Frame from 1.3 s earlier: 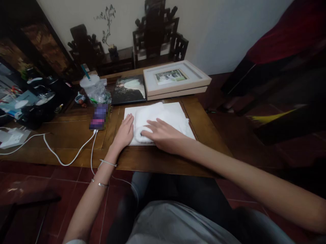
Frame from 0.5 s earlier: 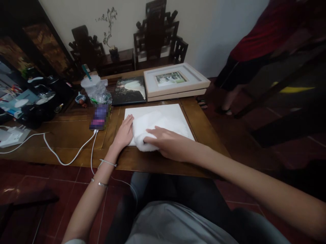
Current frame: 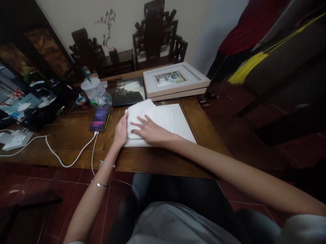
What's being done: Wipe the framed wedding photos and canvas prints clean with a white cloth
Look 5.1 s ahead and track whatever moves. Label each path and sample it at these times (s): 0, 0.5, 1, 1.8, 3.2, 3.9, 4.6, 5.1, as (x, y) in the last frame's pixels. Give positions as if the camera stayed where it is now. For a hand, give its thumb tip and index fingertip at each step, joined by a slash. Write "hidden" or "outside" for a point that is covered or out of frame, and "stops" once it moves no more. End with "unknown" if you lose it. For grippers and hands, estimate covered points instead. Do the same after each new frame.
white cloth: (146, 119) (157, 113) (143, 108) (186, 131) (177, 104) (181, 117) (193, 145) (170, 110)
left hand: (124, 116)/(128, 112) (134, 124)/(137, 119) (134, 126)/(136, 119) (137, 127)/(137, 121) (136, 127)/(136, 120) stops
right hand: (144, 134)/(133, 133) (157, 124)/(144, 125) (134, 112)/(131, 114) (198, 146)/(178, 148) (178, 109)/(164, 109) (186, 125)/(171, 125) (213, 164)/(189, 164) (164, 122)/(151, 118)

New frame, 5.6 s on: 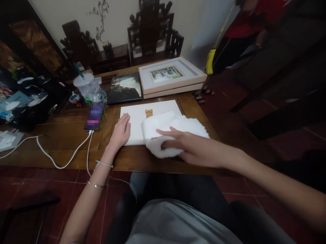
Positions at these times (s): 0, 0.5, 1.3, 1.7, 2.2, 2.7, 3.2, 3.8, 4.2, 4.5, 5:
white cloth: (172, 134) (163, 115) (154, 107) (159, 135) (153, 110) (159, 138) (152, 109) (154, 113) (133, 107) (154, 103) (181, 126)
right hand: (182, 151)/(158, 152) (156, 130)/(141, 125) (152, 120)/(138, 118) (152, 153)/(138, 150) (150, 124)/(137, 123) (157, 156)/(142, 156) (144, 121)/(134, 118) (153, 124)/(141, 125) (124, 109)/(120, 110) (148, 101)/(144, 100) (194, 134)/(178, 140)

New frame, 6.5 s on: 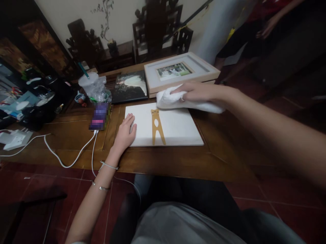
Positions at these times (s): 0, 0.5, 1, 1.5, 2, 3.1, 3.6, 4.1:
white cloth: (181, 100) (199, 142) (181, 99) (197, 134) (183, 107) (173, 109) (179, 136) (171, 116)
right hand: (182, 101)/(170, 102) (215, 158)/(188, 155) (186, 103)/(173, 105) (213, 150)/(189, 150) (183, 110)/(169, 110) (166, 122)/(151, 117) (176, 150)/(158, 147) (162, 132)/(148, 127)

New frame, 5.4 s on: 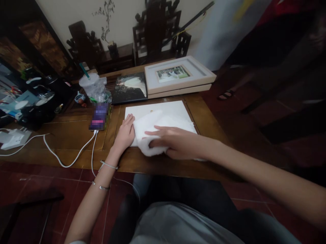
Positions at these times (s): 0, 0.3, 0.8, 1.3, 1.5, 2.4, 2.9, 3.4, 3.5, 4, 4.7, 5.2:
white cloth: (162, 132) (159, 114) (161, 131) (144, 107) (139, 106) (199, 136) (184, 112) (195, 131) (193, 128) (187, 114) (186, 101) (201, 140)
left hand: (133, 126)/(138, 116) (131, 121)/(135, 114) (132, 119)/(135, 115) (134, 124)/(138, 118) stops
right hand: (167, 148)/(149, 149) (151, 128)/(138, 123) (164, 143)/(150, 148) (137, 103)/(131, 109) (131, 102)/(128, 107) (202, 148)/(189, 148) (189, 124)/(182, 124) (206, 140)/(181, 134) unknown

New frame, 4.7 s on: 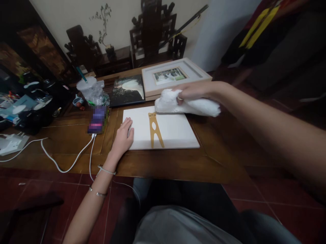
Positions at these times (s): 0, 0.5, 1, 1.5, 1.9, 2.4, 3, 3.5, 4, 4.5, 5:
white cloth: (182, 103) (198, 143) (176, 112) (187, 143) (169, 114) (175, 148) (160, 118) (161, 133) (146, 134) (150, 115) (159, 106)
left hand: (132, 128)/(135, 121) (132, 128)/(135, 121) (132, 128)/(134, 121) (132, 129)/(135, 121) (132, 129)/(135, 120) (132, 129)/(134, 120) (131, 129)/(134, 120) (132, 129)/(135, 120) (118, 118)/(126, 115) (131, 127)/(133, 119) (132, 129)/(133, 120)
right hand: (178, 101)/(170, 101) (209, 151)/(184, 146) (172, 109)/(166, 110) (193, 151)/(178, 152) (164, 118)/(154, 118) (176, 166)/(155, 163) (154, 126)/(145, 126) (161, 140)/(150, 142) (143, 143)/(132, 145) (145, 112)/(139, 116) (151, 101)/(145, 100)

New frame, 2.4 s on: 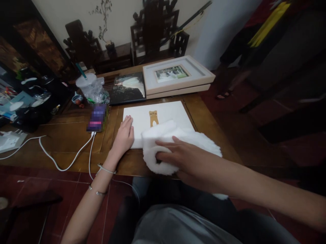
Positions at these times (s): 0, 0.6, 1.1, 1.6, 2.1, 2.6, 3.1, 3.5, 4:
white cloth: (177, 148) (162, 116) (163, 132) (147, 133) (151, 114) (161, 104) (196, 133) (183, 105) hidden
left hand: (132, 127)/(135, 118) (132, 127)/(135, 118) (132, 127)/(136, 118) (118, 117)/(126, 113) (132, 126)/(134, 118) stops
right hand: (178, 166)/(156, 162) (155, 125)/(146, 125) (162, 139)/(151, 140) (144, 142)/(133, 144) (146, 111)/(140, 115) (152, 100)/(147, 98) (201, 135)/(186, 134) (181, 102)/(172, 104) unknown

